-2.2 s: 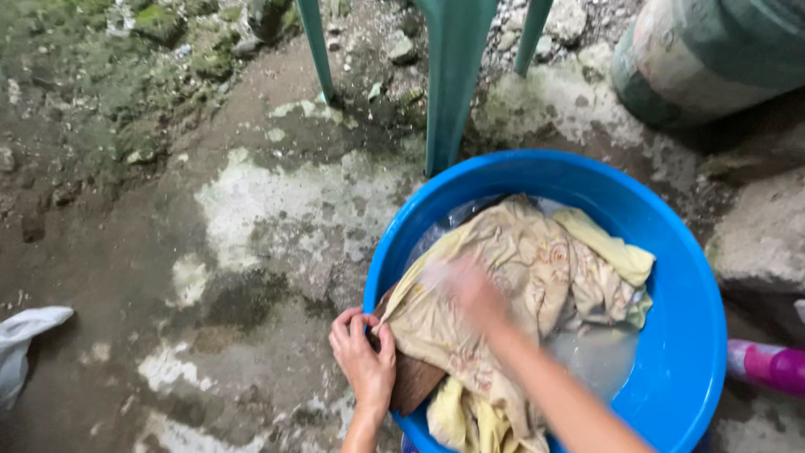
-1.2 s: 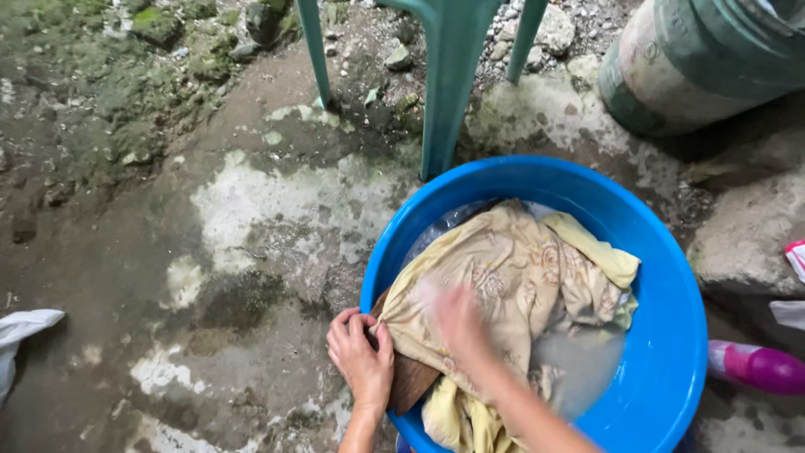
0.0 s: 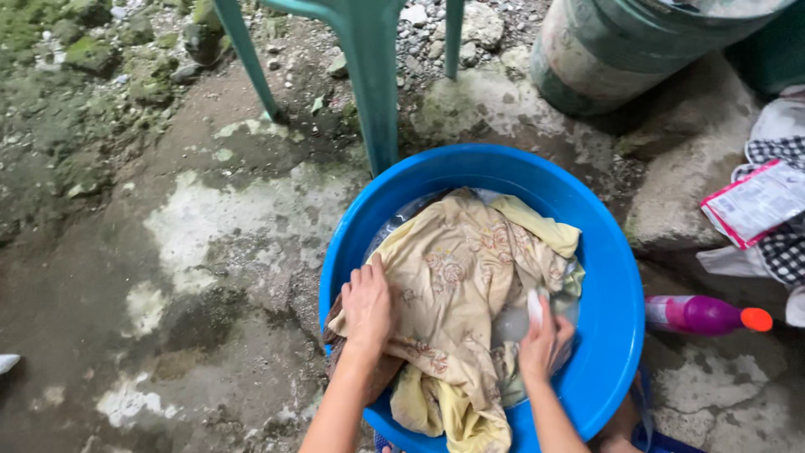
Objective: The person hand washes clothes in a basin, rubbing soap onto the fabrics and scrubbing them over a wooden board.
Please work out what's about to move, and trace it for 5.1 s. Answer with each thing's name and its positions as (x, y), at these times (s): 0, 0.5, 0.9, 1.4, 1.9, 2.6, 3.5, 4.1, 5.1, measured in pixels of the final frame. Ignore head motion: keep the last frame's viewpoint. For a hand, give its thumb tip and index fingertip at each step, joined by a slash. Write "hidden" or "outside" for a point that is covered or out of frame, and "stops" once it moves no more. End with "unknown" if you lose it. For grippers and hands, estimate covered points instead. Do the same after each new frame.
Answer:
white scrub brush: (535, 310) (513, 282) (443, 245) (445, 234) (373, 316) (431, 269) (373, 310) (508, 333) (584, 248)
beige floral and yellow garment: (453, 296) (443, 300) (432, 317) (430, 311) (444, 289) (426, 315) (446, 292) (448, 308) (510, 390)
left hand: (379, 292)/(374, 257) (362, 299)/(356, 289) (343, 337)/(341, 329) (344, 331)/(340, 326) (346, 331)/(342, 327) (344, 332)/(341, 328) (345, 335)/(342, 332) (421, 279)/(434, 246) (681, 416)/(645, 390)
right hand: (534, 325)/(543, 301) (512, 286)/(520, 269) (445, 259)/(451, 261) (446, 243)/(454, 244) (392, 303)/(400, 290) (438, 278)/(443, 277) (387, 329)/(379, 309) (505, 325)/(515, 307) (504, 342)/(483, 332)

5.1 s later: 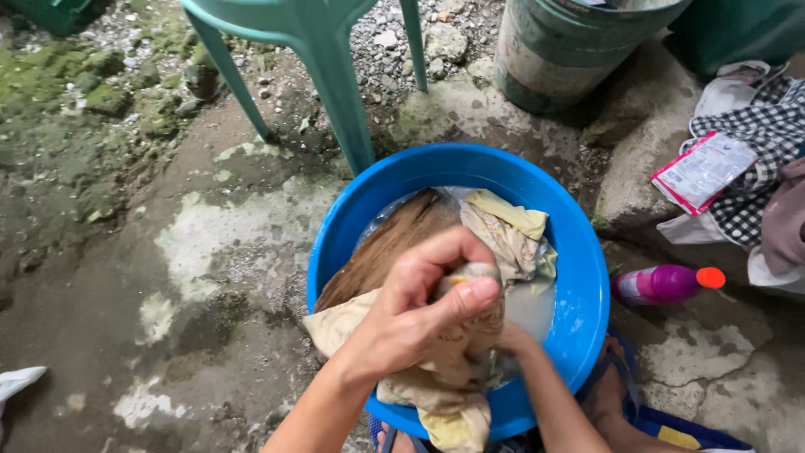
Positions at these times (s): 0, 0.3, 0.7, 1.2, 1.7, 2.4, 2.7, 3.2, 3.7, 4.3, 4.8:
white scrub brush: (525, 226) (545, 180) (532, 262) (440, 263) (354, 289) (405, 249) (427, 224) (377, 269) (514, 265) (584, 240) (470, 243)
beige floral and yellow garment: (447, 340) (451, 324) (447, 287) (425, 272) (436, 263) (430, 269) (425, 277) (434, 275) (435, 293) (476, 276) (439, 282)
left hand: (495, 291)/(487, 285) (370, 300)/(373, 284) (382, 295)/(353, 267) (357, 309)/(334, 287) (348, 319)/(327, 285) (349, 325)/(333, 286) (350, 321)/(334, 285) (352, 322)/(338, 285) (348, 325)/(349, 291) (466, 314)/(476, 315) (397, 321)/(376, 284)
right hand: (464, 317)/(447, 311) (544, 209)/(531, 203) (526, 259)/(553, 230) (445, 276)/(445, 265) (392, 254)/(392, 244) (416, 251)/(425, 255) (424, 239)/(431, 237) (387, 282)/(377, 264) (503, 258)/(532, 240) (601, 206)/(574, 208) (468, 240)/(478, 228)

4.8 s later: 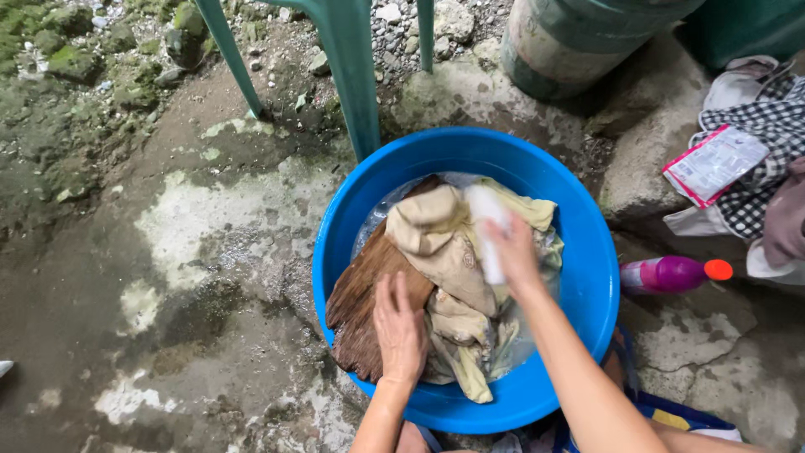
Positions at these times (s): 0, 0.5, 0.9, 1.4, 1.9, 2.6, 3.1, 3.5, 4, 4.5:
white scrub brush: (488, 230) (535, 279) (462, 246) (550, 210) (536, 277) (506, 199) (372, 273) (366, 243) (437, 212) (387, 264)
beige floral and yellow garment: (459, 271) (463, 255) (440, 269) (461, 269) (466, 265) (438, 267) (448, 248) (443, 243) (435, 259) (445, 246)
left hand: (418, 311)/(398, 273) (458, 306)/(461, 305) (409, 304)/(388, 286) (369, 276)/(372, 273) (387, 285)/(388, 275) (350, 312)/(346, 298) (361, 316)/(349, 312) (364, 323)/(347, 313) stops
right hand: (487, 227)/(495, 214) (528, 279)/(546, 266) (453, 233)/(469, 211) (543, 208)/(552, 194) (528, 282)/(541, 270) (493, 207)/(498, 198) (381, 279)/(379, 263) (377, 263)/(371, 255) (430, 228)/(430, 225) (416, 244)/(419, 244)

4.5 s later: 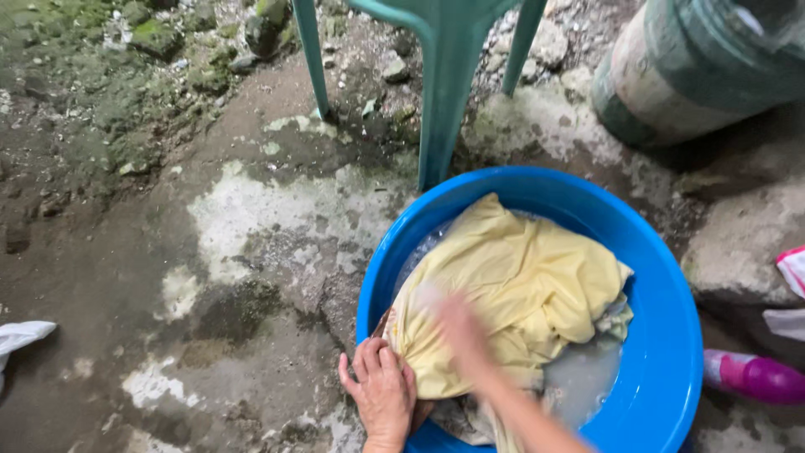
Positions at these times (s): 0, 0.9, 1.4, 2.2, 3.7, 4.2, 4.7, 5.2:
white scrub brush: (430, 296) (547, 361) (752, 278) (596, 337) (551, 222) (485, 323) (542, 411) (385, 329)
beige floral and yellow garment: (503, 296) (511, 306) (611, 323) (551, 323) (518, 316) (520, 296) (523, 325) (510, 318)
wooden board: (421, 410) (421, 410) (483, 337) (389, 423) stops
left hand: (406, 365)/(390, 351) (461, 331)/(459, 323) (486, 401)/(481, 366) (488, 413)/(474, 361) (406, 322)/(402, 297) (432, 317)/(420, 304) (421, 349)/(421, 340) (375, 349)/(343, 327)
right hand: (466, 280)/(468, 280) (557, 348)/(543, 324) (736, 301)/(752, 285) (582, 355)/(605, 337) (532, 256)/(551, 204) (471, 358)/(471, 330) (540, 452)/(540, 435) (469, 298)/(473, 271)

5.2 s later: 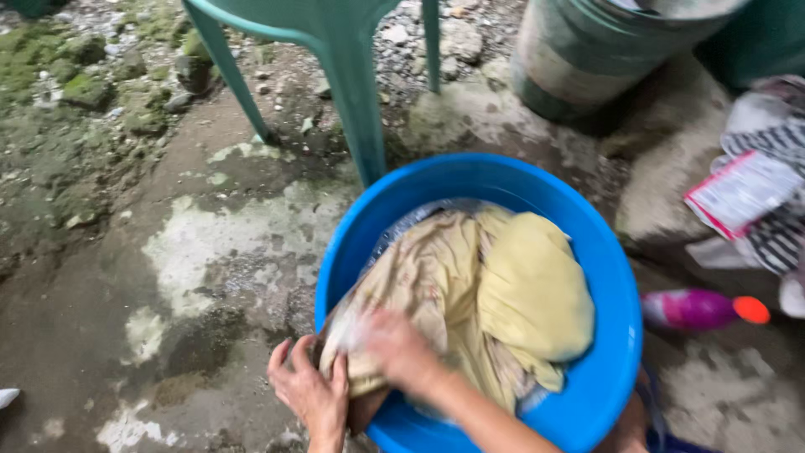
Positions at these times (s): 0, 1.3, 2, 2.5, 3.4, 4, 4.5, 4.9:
white scrub brush: (352, 333) (405, 273) (451, 273) (431, 317) (444, 328) (443, 338) (477, 312) (432, 341)
beige floral and yellow garment: (465, 302) (461, 309) (455, 322) (462, 325) (462, 335) (462, 340) (461, 327) (467, 337)
left hand: (342, 354)/(308, 338) (341, 355)/(296, 337) (344, 358)/(301, 340) (347, 360)/(312, 341) (423, 380)/(415, 344) (339, 377)/(335, 371) (390, 328)/(395, 319) (349, 356)/(354, 323)
right hand: (427, 291)/(427, 264) (412, 301)/(411, 294) (455, 289)/(452, 267) (437, 333)/(434, 309) (447, 334)/(444, 312) (439, 328)/(440, 310) (473, 304)/(474, 292) (427, 337)/(426, 317)

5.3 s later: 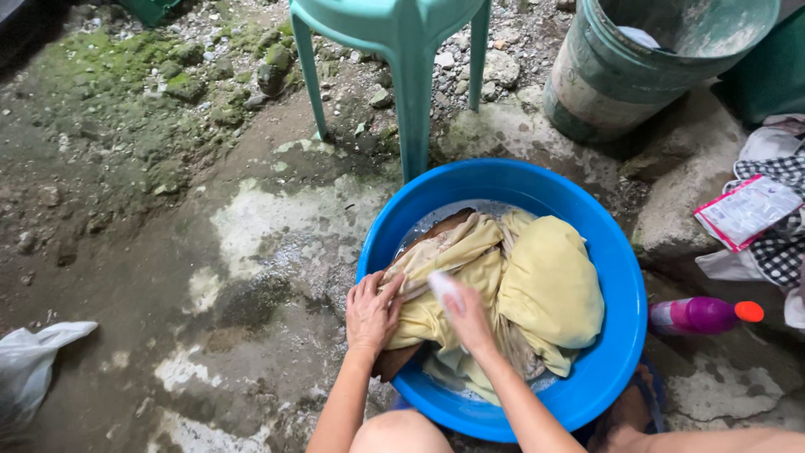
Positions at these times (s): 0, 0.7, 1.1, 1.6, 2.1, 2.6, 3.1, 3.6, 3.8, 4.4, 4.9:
white scrub brush: (444, 288) (421, 273) (434, 277) (475, 270) (479, 313) (692, 280) (544, 315) (506, 369) (554, 325) (538, 291) (468, 230)
beige floral and yellow garment: (491, 292) (487, 270) (488, 271) (486, 287) (517, 291) (558, 275) (496, 275) (519, 286) (520, 285) (503, 285) (489, 279)
left hand: (402, 298)/(401, 272) (402, 297)/(409, 281) (402, 299)/(407, 284) (403, 308)/(402, 293) (477, 230)/(475, 222) (481, 273)/(477, 267) (431, 267)/(426, 258) (476, 335)/(473, 335) (457, 291)/(458, 294) (411, 278)/(404, 261) (396, 296)/(395, 272)
right hand: (440, 300)/(441, 281) (440, 280)/(433, 271) (447, 279)/(451, 271) (482, 282)/(491, 279) (457, 321)/(464, 276) (657, 328)/(645, 254) (524, 318)/(528, 278) (513, 386)/(505, 362) (551, 335)/(536, 310) (527, 282)/(530, 276) (466, 235)/(470, 227)

